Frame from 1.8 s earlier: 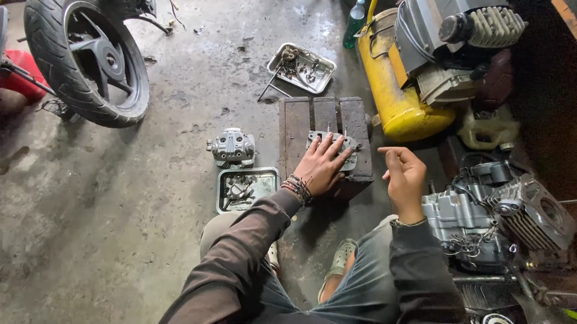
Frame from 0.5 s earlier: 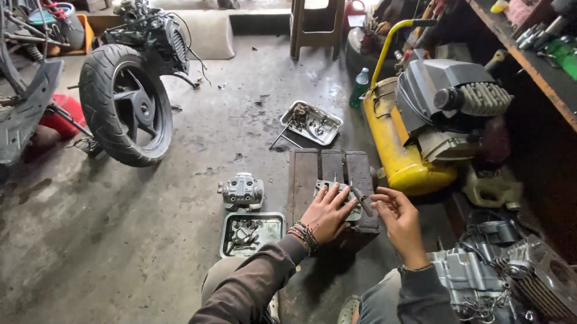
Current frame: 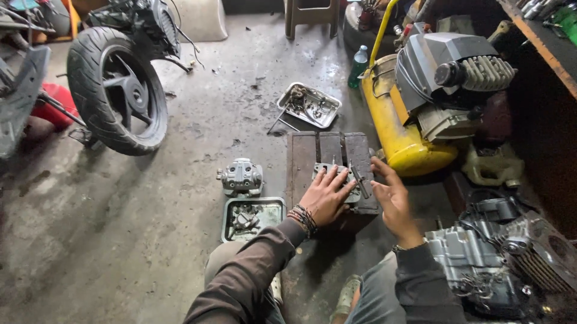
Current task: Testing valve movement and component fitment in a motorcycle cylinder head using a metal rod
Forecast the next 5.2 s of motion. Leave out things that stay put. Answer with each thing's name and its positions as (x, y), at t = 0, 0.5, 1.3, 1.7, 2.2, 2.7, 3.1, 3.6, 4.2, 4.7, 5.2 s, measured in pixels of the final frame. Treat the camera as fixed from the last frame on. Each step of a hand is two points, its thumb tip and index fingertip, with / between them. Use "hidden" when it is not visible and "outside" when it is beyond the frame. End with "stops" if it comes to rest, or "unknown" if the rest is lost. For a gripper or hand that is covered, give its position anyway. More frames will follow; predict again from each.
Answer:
right hand: (375, 183)/(374, 160) (366, 188)/(370, 170) (368, 184)/(367, 166) (359, 181)/(358, 172) (382, 178)/(380, 172) (385, 180)/(378, 176) (379, 182)/(377, 178) (378, 180)/(378, 172) (377, 184)/(377, 166) (377, 179)/(377, 172) (367, 177)/(357, 165)

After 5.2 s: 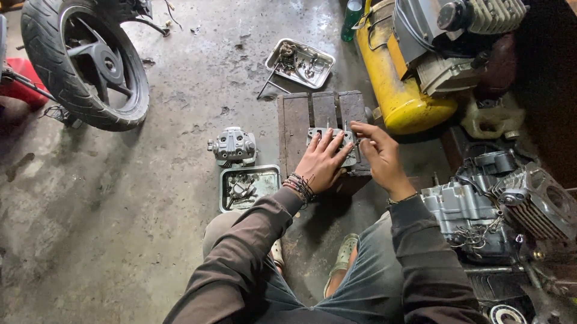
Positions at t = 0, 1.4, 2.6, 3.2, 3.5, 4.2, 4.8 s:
right hand: (363, 138)/(351, 125) (368, 130)/(352, 121) (383, 133)/(375, 120) (394, 133)/(383, 136) (382, 135)/(374, 137) (372, 137)/(359, 130) (379, 121)/(365, 126)

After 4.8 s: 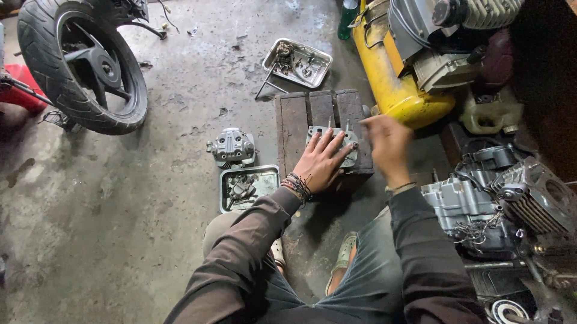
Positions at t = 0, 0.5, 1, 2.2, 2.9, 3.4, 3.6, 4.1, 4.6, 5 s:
right hand: (375, 119)/(361, 125) (391, 128)/(379, 133) (374, 136)/(387, 120) (361, 161)/(361, 139) (375, 148)/(374, 134) (374, 148)/(385, 126) (364, 151)/(370, 125) (383, 143)/(376, 139) (361, 156)/(370, 127) (363, 153)/(385, 124)

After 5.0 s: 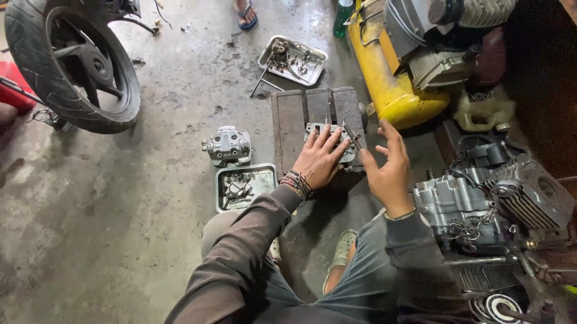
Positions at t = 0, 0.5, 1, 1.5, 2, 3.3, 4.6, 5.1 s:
right hand: (361, 150)/(383, 122) (312, 219)/(302, 201) (342, 176)/(334, 163) (360, 143)/(361, 130) (315, 204)/(308, 199) (356, 137)/(359, 134) (354, 146)/(362, 137) (376, 133)/(373, 126)

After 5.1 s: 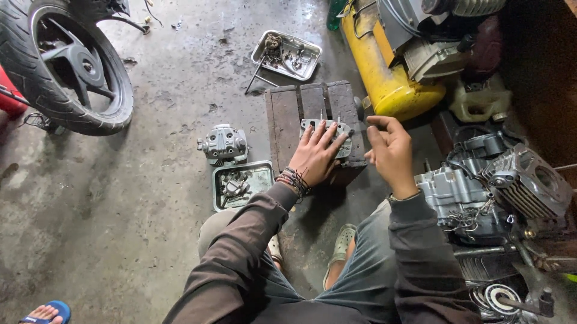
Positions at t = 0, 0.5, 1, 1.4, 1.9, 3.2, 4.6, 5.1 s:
right hand: (371, 128)/(369, 120) (369, 128)/(373, 118) (362, 131)/(364, 117) (368, 127)/(364, 126) (368, 127)/(365, 125) (388, 113)/(374, 123) (404, 112)/(388, 118) (373, 122)/(364, 118)

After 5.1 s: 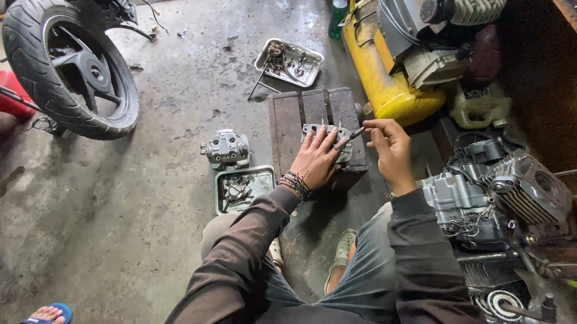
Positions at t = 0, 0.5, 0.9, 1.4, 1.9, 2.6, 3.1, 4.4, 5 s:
right hand: (374, 127)/(365, 123) (366, 129)/(362, 122) (370, 132)/(365, 125) (361, 135)/(357, 133) (374, 130)/(365, 126) (368, 131)/(361, 131) (371, 135)/(363, 126) (366, 134)/(361, 132) (369, 132)/(373, 121)

